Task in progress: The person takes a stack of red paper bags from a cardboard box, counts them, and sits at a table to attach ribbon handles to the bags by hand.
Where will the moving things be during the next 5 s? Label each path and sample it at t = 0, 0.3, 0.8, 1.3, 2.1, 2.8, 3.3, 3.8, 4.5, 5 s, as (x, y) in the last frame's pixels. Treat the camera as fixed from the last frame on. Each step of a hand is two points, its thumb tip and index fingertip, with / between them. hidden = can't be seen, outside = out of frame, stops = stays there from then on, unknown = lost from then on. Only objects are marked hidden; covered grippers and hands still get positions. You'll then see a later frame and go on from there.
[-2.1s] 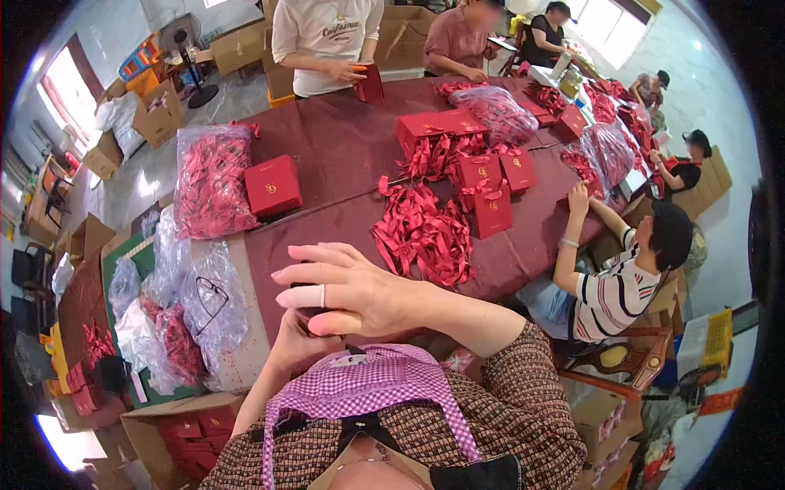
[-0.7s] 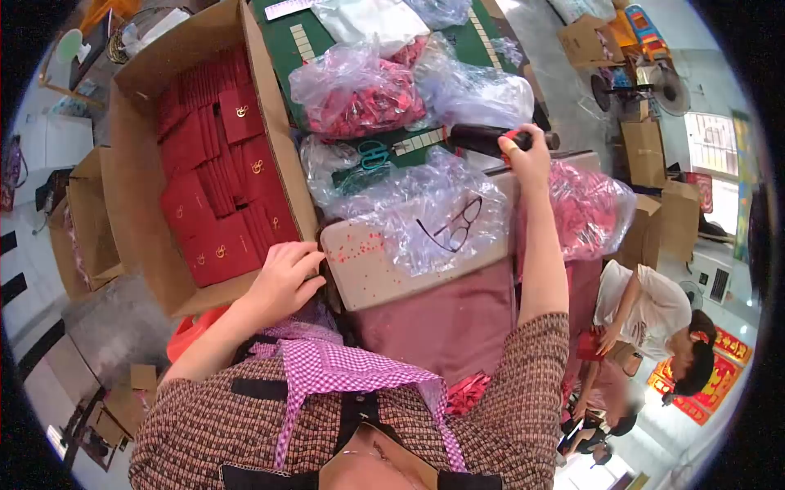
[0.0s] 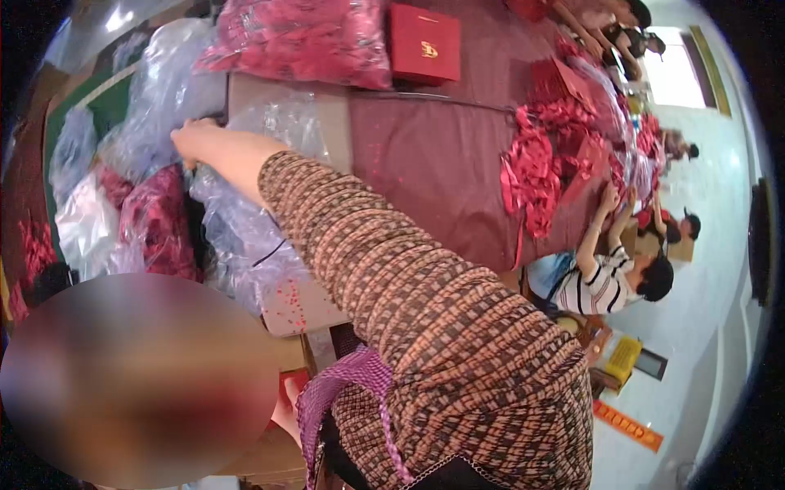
left hand: (287, 380)/(273, 372) (282, 378)/(271, 368) (301, 407)/(286, 400) (357, 428)/(331, 430) (371, 443)/(347, 435) (317, 446)/(308, 442) (289, 436)/(285, 435) (283, 441)/(266, 453) (300, 434)/(295, 435) (319, 436)/(315, 438)
right hand: (194, 170)/(182, 141) (165, 163)/(161, 147) (405, 309)/(395, 305) (450, 313)/(442, 311) (277, 401)/(263, 400) (292, 406)/(282, 405) (281, 419)/(274, 418) (238, 416)/(233, 415) (296, 448)/(286, 443) (261, 413)/(249, 401)

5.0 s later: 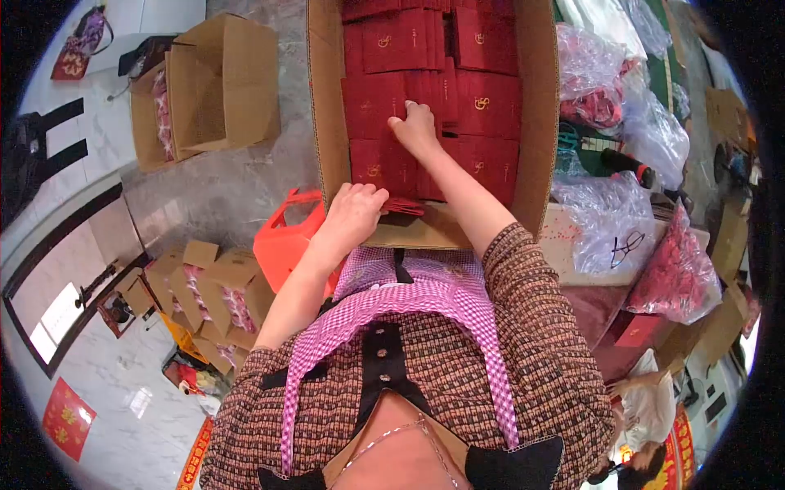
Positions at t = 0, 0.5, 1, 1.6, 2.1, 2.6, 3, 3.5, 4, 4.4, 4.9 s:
left hand: (378, 209)/(377, 202) (377, 212)/(381, 203) (378, 210)/(382, 203) (380, 210)/(384, 191) (372, 212)/(380, 197) (374, 215)/(383, 205) (374, 216)/(385, 203) (378, 211)/(387, 200) (379, 216)/(385, 176) (372, 213)/(385, 192) (372, 214)/(386, 191)
right hand: (392, 118)/(407, 105) (363, 131)/(376, 105) (349, 140)/(360, 110) (433, 186)/(425, 169) (436, 215)/(413, 206) (394, 125)/(405, 119) (382, 126)/(395, 113) (414, 119)/(412, 108) (428, 208)/(423, 196) (432, 213)/(418, 201) (412, 182)/(407, 164)

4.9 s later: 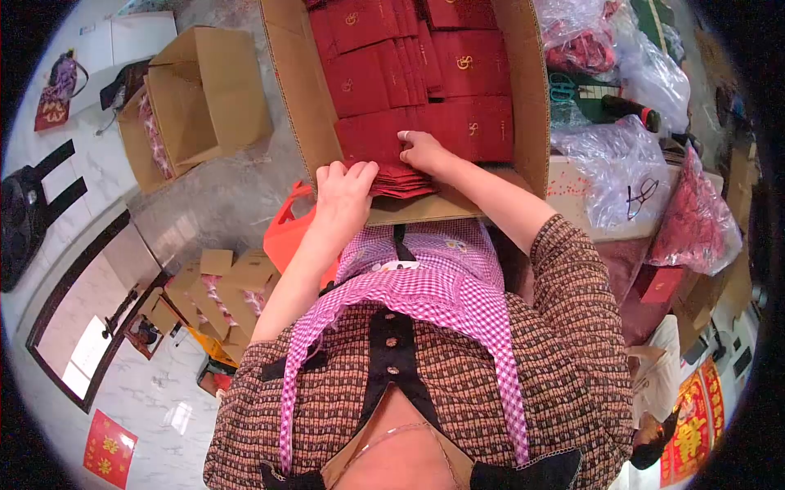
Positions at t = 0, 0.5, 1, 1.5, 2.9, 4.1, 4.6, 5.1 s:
stack of red paper bags: (392, 181) (393, 180) (395, 181) (394, 180) (396, 180) (397, 180) (410, 185) (534, 311)
left hand: (364, 193)/(374, 167) (364, 191)/(374, 168) (365, 193)/(374, 169) (365, 193)/(375, 167) (366, 194)/(381, 168) (366, 193)/(379, 168) (367, 201)/(382, 174) (481, 297)/(527, 291)
right hand: (404, 154)/(397, 137) (396, 154)/(398, 142) (389, 142)/(398, 125) (385, 142)/(395, 123) (413, 138)/(412, 129) (417, 141)/(425, 129) (445, 176)/(435, 161) (524, 314)/(593, 300)

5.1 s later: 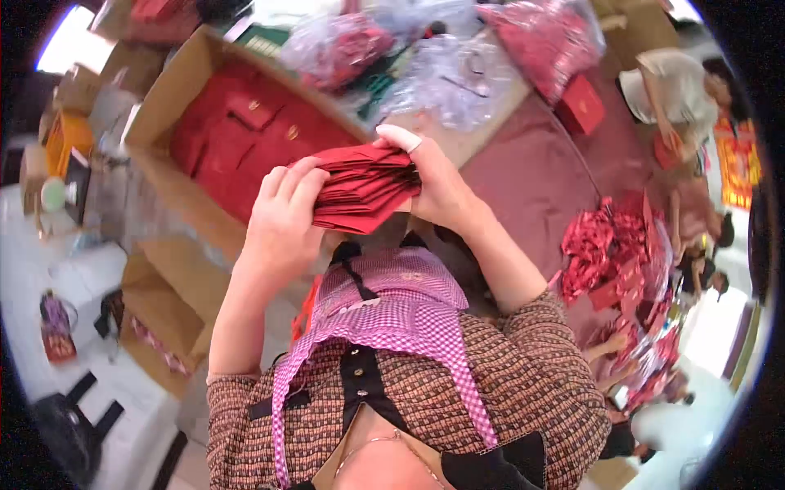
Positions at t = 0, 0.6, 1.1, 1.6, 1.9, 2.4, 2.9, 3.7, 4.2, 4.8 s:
stack of red paper bags: (362, 186) (545, 179) (541, 171) (580, 170) (534, 167) (542, 171) (531, 199) (549, 182) (561, 170) (542, 121)
left hand: (314, 213)/(319, 175) (541, 188)/(565, 162) (546, 186)/(561, 136) (563, 210)/(579, 128) (510, 193)/(520, 126) (541, 166)/(532, 138) (541, 191)/(535, 172) (509, 175)/(501, 163) (551, 175)/(531, 160) (524, 162)/(515, 158)
right hand: (378, 202)/(383, 131) (542, 197)/(557, 175) (537, 188)/(545, 169) (581, 202)/(595, 170) (543, 198)/(555, 166) (551, 184)/(553, 170) (557, 218)/(551, 182) (556, 200)/(571, 177) (574, 178)/(568, 169) (554, 129)/(552, 123)

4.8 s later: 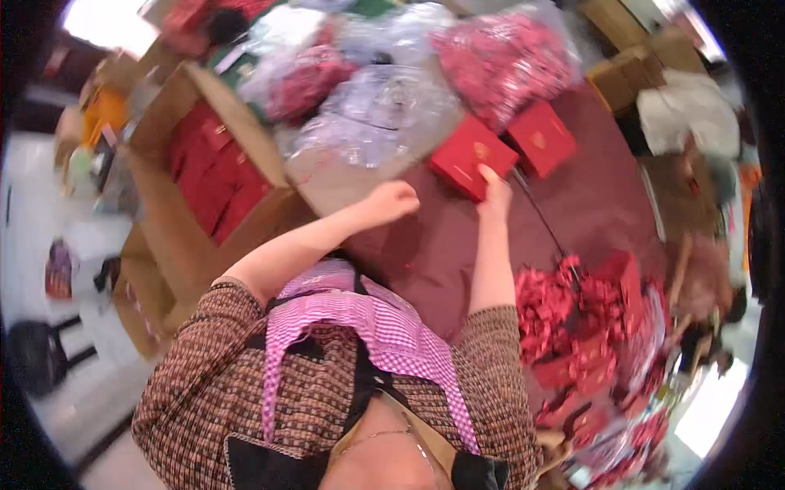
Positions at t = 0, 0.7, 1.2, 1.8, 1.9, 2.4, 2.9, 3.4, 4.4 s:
fanned bunch of red paper bags: hidden hidden hidden (206, 199) (205, 198) (206, 198) (201, 202) (198, 206) (190, 210)
left hand: (416, 203)/(414, 198) (228, 250)/(234, 245) (183, 188)/(187, 190) (201, 191)/(200, 205) (203, 190)/(198, 204) (195, 204)/(191, 206) (189, 197)/(188, 206) (195, 206)/(193, 205) (183, 211)/(183, 208)
right hand: (482, 166)/(489, 159) (508, 178)/(514, 178) (201, 189)/(199, 180) (216, 193)/(219, 193) (213, 198)/(214, 197) (225, 189)/(231, 184) (215, 208)/(220, 203) (223, 192)/(230, 185) (230, 181)/(234, 176)

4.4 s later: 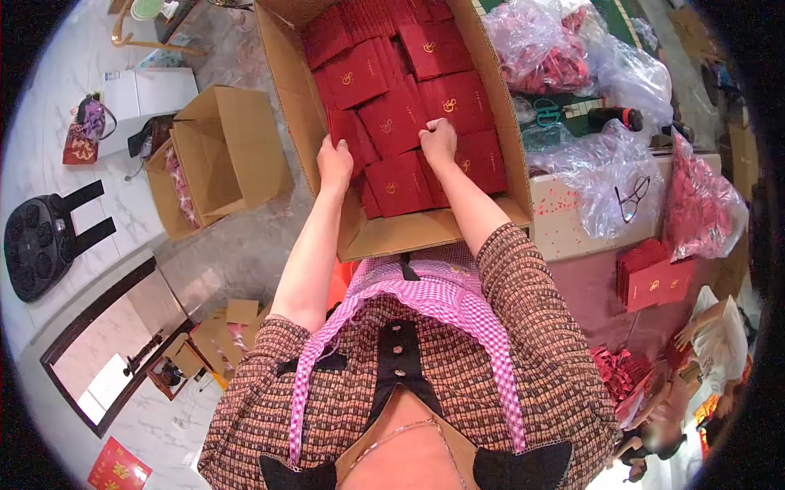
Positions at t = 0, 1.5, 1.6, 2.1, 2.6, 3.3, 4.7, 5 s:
fanned bunch of red paper bags: (351, 141) (365, 150) (378, 157) (383, 180) (374, 163) (372, 161) (388, 158) (381, 148)
left hand: (342, 139)/(338, 131) (362, 149)/(360, 143) (369, 150)/(365, 147) (388, 147)/(379, 145) (370, 160)/(364, 151) (368, 159)/(363, 150) (371, 142)/(382, 141) (381, 142)/(376, 140)
right hand: (426, 130)/(431, 124) (422, 145)/(432, 142) (405, 160)/(417, 159) (390, 184)/(393, 177) (418, 132)/(431, 135) (429, 123)/(440, 123) (389, 177)/(401, 171) (388, 179)/(395, 171)

